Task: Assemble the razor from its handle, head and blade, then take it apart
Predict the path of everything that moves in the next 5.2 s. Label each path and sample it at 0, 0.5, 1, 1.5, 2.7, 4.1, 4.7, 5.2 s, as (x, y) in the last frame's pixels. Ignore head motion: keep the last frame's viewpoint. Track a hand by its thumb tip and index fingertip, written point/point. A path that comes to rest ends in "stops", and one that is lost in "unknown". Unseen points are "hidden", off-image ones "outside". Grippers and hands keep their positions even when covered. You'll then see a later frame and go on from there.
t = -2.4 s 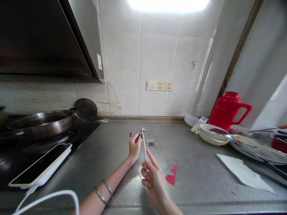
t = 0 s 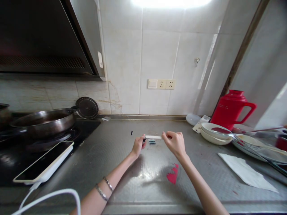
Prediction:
white toothbrush: (155, 137) (160, 131) (146, 145) (148, 139) (149, 133) (155, 133) (152, 136) (157, 136)
left hand: (145, 134)/(144, 147) (142, 133)/(145, 143) (142, 132)/(143, 142) (143, 133)/(144, 144) (139, 132)/(141, 140) (141, 134)/(143, 143) (143, 135)/(141, 146) (142, 135)/(141, 147)
right hand: (164, 133)/(169, 143) (163, 135)/(160, 142) (148, 151)/(147, 156) (148, 147)/(148, 153) (152, 140)/(152, 145) (159, 132)/(161, 137) (158, 135)/(161, 141) (160, 135)/(161, 142)

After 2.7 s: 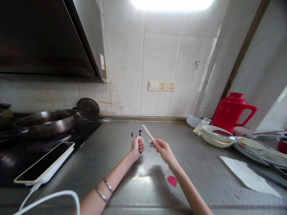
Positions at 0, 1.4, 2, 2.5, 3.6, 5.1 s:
white toothbrush: (150, 135) (156, 134) (153, 138) (157, 138) (156, 133) (147, 154)
left hand: (140, 133)/(141, 141) (142, 136)/(143, 145) (143, 137)/(142, 148) (143, 137)/(141, 149) (143, 135)/(143, 145) (137, 131)/(139, 139)
right hand: (153, 142)/(153, 147) (160, 134)/(161, 139) (159, 136)/(161, 143) (161, 137)/(162, 144) (161, 134)/(159, 138) (152, 139)/(153, 141)

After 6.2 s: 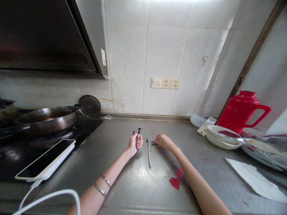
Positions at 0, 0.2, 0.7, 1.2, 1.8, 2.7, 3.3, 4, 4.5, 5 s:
black and silver razor handle: (138, 137) (138, 137) (138, 137) (146, 137) (147, 139) (147, 139) (147, 139) (143, 136) (143, 137) (143, 144)
razor blade cartridge with green strip: (154, 142) (154, 142) (150, 137) (151, 130) (148, 129) (148, 129) (148, 130) (145, 124) (144, 124) (142, 137)
left hand: (139, 131)/(140, 139) (139, 131)/(140, 138) (138, 131)/(140, 138) (148, 138)/(148, 138) (151, 140)/(149, 140) (151, 140)/(149, 140) (151, 140)/(149, 141) (144, 132)/(146, 132) (143, 132)/(146, 134) (131, 130)/(134, 132)
right hand: (156, 142)/(155, 144) (156, 141)/(155, 144) (153, 138)/(149, 138) (154, 131)/(151, 130) (152, 130)/(149, 129) (153, 131)/(149, 130) (153, 131)/(149, 131) (153, 129)/(152, 132) (141, 140)/(144, 147) (145, 146)/(146, 150)

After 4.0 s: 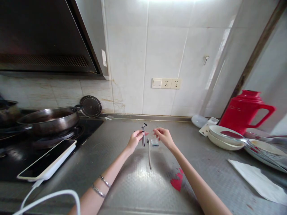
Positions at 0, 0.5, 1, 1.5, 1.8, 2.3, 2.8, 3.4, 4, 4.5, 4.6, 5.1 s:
black and silver razor handle: (143, 136) (143, 137) (144, 145) (145, 146) stops
dark razor blade cartridge: hidden hidden hidden hidden hidden (135, 132) (135, 132) (136, 131) (146, 138) (151, 137) (154, 138) (155, 142)
razor blade cartridge with green strip: (145, 124) (145, 125) (143, 138) stops
left hand: (145, 133)/(146, 133) (144, 132)/(147, 134) (131, 130)/(135, 133) (133, 131)/(136, 133) (133, 131)/(136, 133) (135, 135)/(134, 135) (135, 134)/(134, 136) (136, 131)/(135, 135) (145, 139)/(143, 142) (144, 137)/(143, 141) (144, 140)/(142, 143) (144, 145)/(141, 148)
right hand: (154, 130)/(152, 133) (141, 141)/(145, 147) (145, 146)/(147, 151) (145, 148)/(147, 149) (144, 148)/(146, 150) (154, 137)/(156, 144) (158, 136)/(159, 142) (157, 134)/(157, 139) (150, 139)/(148, 138) (154, 138)/(153, 138) (157, 139)/(156, 139) (158, 142)/(158, 143)

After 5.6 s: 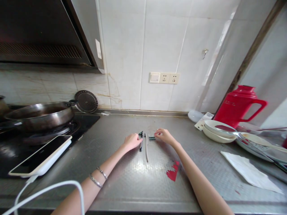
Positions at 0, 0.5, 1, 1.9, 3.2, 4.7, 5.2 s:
black and silver razor handle: (141, 143) (142, 140) (144, 133) (180, 143) stops
white toothbrush: (146, 148) (146, 148) (146, 148) (149, 148) (178, 143) (188, 144) (192, 148)
razor blade cartridge with green strip: (141, 133) (141, 133) (144, 124) (175, 133) hidden (175, 134) (175, 134)
clear plastic cartridge case: (152, 139) (152, 139) (152, 139) (152, 139) (152, 139) (152, 137) (166, 142)
left hand: (143, 139)/(138, 143) (142, 142)/(140, 143) (145, 136)/(142, 136) (148, 146)/(145, 147) (150, 139)/(149, 138) (151, 140)/(150, 134) (164, 146)/(163, 136)
right hand: (155, 135)/(155, 136) (153, 132)/(152, 134) (144, 131)/(144, 131) (180, 139)/(179, 140) (174, 134)/(172, 134) (186, 141)/(185, 142) (174, 148)/(169, 135)

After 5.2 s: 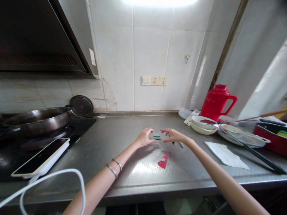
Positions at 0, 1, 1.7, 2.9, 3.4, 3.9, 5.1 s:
black and silver razor handle: (173, 141) (173, 141) (173, 141) (173, 141) (173, 141) (171, 137) (146, 131)
razor blade cartridge with green strip: (167, 130) (167, 130) (167, 130) (167, 130) (167, 130) (167, 130) (142, 126)
clear plastic cartridge case: (157, 137) (181, 136) stops
left hand: (155, 141)/(155, 132) (138, 131)/(138, 130) (129, 131)/(129, 130) (123, 134)/(125, 132) (123, 134)/(125, 132) (123, 134)/(124, 131) (147, 128)/(145, 135)
right hand: (164, 142)/(160, 131) (185, 140)/(180, 134) (185, 139)/(181, 133) (154, 133)/(154, 134) (154, 134)/(153, 134) (172, 134)/(171, 134) (149, 135)/(147, 136)

